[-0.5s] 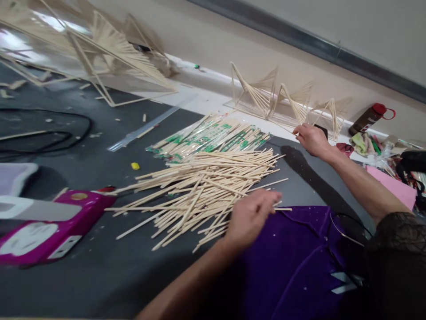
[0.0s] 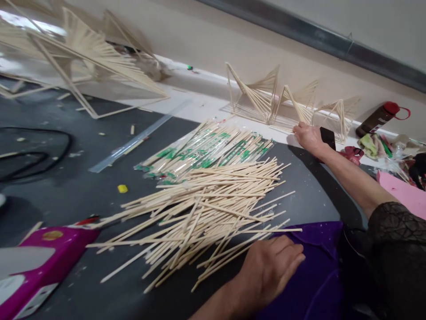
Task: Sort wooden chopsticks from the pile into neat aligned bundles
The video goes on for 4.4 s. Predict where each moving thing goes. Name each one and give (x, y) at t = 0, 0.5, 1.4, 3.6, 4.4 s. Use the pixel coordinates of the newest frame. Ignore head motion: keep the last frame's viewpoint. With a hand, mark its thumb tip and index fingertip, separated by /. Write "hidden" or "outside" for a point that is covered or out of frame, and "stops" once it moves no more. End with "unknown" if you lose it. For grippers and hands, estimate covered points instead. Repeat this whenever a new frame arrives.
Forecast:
right hand: (297, 133)/(295, 133) (299, 133)/(296, 134) (275, 141)/(271, 143) (288, 141)/(284, 140) (291, 140)/(287, 138)

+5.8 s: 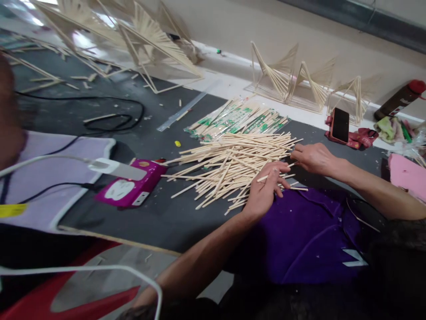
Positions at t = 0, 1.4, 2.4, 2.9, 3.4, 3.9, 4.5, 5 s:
left hand: (280, 166)/(289, 172) (283, 163)/(281, 167) (279, 165)/(281, 167) (284, 168)/(286, 170) (286, 167)/(287, 171) (283, 164)/(284, 167) (286, 167)/(286, 171) (273, 160)/(276, 169)
right hand: (300, 159)/(295, 158) (295, 179)/(295, 179) (300, 196)/(288, 185) (301, 203)/(292, 192) (297, 205)/(295, 190) (299, 200)/(295, 187) (298, 203)/(295, 194) (296, 197)/(297, 196)

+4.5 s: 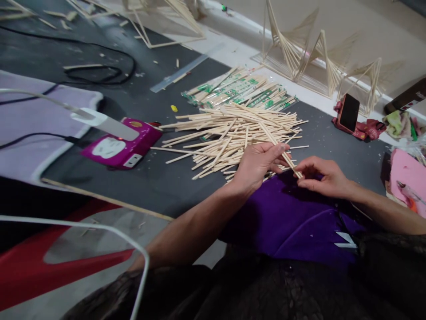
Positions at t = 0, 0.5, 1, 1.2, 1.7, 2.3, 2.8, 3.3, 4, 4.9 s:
small bunch of wooden chopsticks: (281, 152) (272, 151) (255, 139) (246, 134) (263, 142) (266, 144) (253, 140) (275, 158) (285, 165) (289, 169)
single wooden chopstick: hidden hidden hidden hidden hidden (269, 123) (275, 146) (284, 162) (289, 174) (293, 177)
left hand: (290, 146)/(289, 151) (278, 134)/(280, 146) (266, 129)/(268, 141) (258, 124)/(261, 137) (276, 135)/(274, 145) (277, 136)/(278, 148) (275, 133)/(262, 144) (297, 156)/(282, 159) (303, 171)/(290, 173) (307, 175)/(294, 179)
right hand: (297, 184)/(295, 175) (296, 178)/(297, 177) (289, 132)/(287, 129) (295, 135)/(292, 134) (283, 132)/(281, 135) (282, 124)/(278, 128) (276, 153)/(277, 157) (295, 131)/(291, 124) (311, 147)/(311, 153) (313, 155)/(307, 155)

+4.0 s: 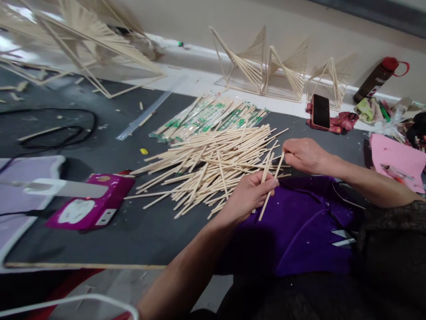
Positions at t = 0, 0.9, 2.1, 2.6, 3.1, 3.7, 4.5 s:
small bunch of wooden chopsticks: (264, 180) (269, 182) (269, 182) (270, 185) (273, 183) (265, 179) (245, 170)
single wooden chopstick: (272, 187) (276, 189) (272, 191) (274, 190) (276, 189) (271, 181) (287, 139)
left hand: (282, 181)/(273, 185) (287, 184)/(279, 190) (287, 181)/(275, 188) (286, 183)/(277, 190) (290, 181)/(282, 187) (282, 174)/(279, 180) (263, 164)/(261, 175)
right hand: (287, 154)/(290, 160) (291, 162)/(286, 163) (293, 160)/(291, 165) unknown

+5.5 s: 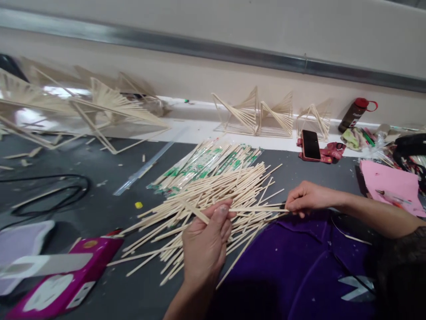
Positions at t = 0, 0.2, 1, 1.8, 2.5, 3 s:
small bunch of wooden chopsticks: (205, 219) (216, 219) (215, 218) (230, 221) (232, 219) (234, 217)
left hand: (232, 203)/(231, 203) (242, 207)/(239, 206) (241, 208)/(239, 200) (251, 213)/(252, 216) (254, 213)/(253, 218) (257, 212)/(252, 217)
right hand: (289, 210)/(291, 216) (297, 216)/(296, 224) (274, 195)/(276, 199) (282, 140)/(279, 140) (282, 138)/(279, 139) (262, 151)/(260, 153)

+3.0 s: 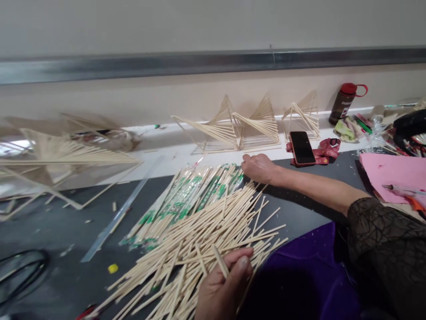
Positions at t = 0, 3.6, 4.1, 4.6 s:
single wooden chopstick: hidden (251, 208) (255, 222) (262, 213)
right hand: (249, 167)/(248, 168) (272, 216)/(264, 213) (268, 227)/(266, 223) (278, 217)/(275, 222)

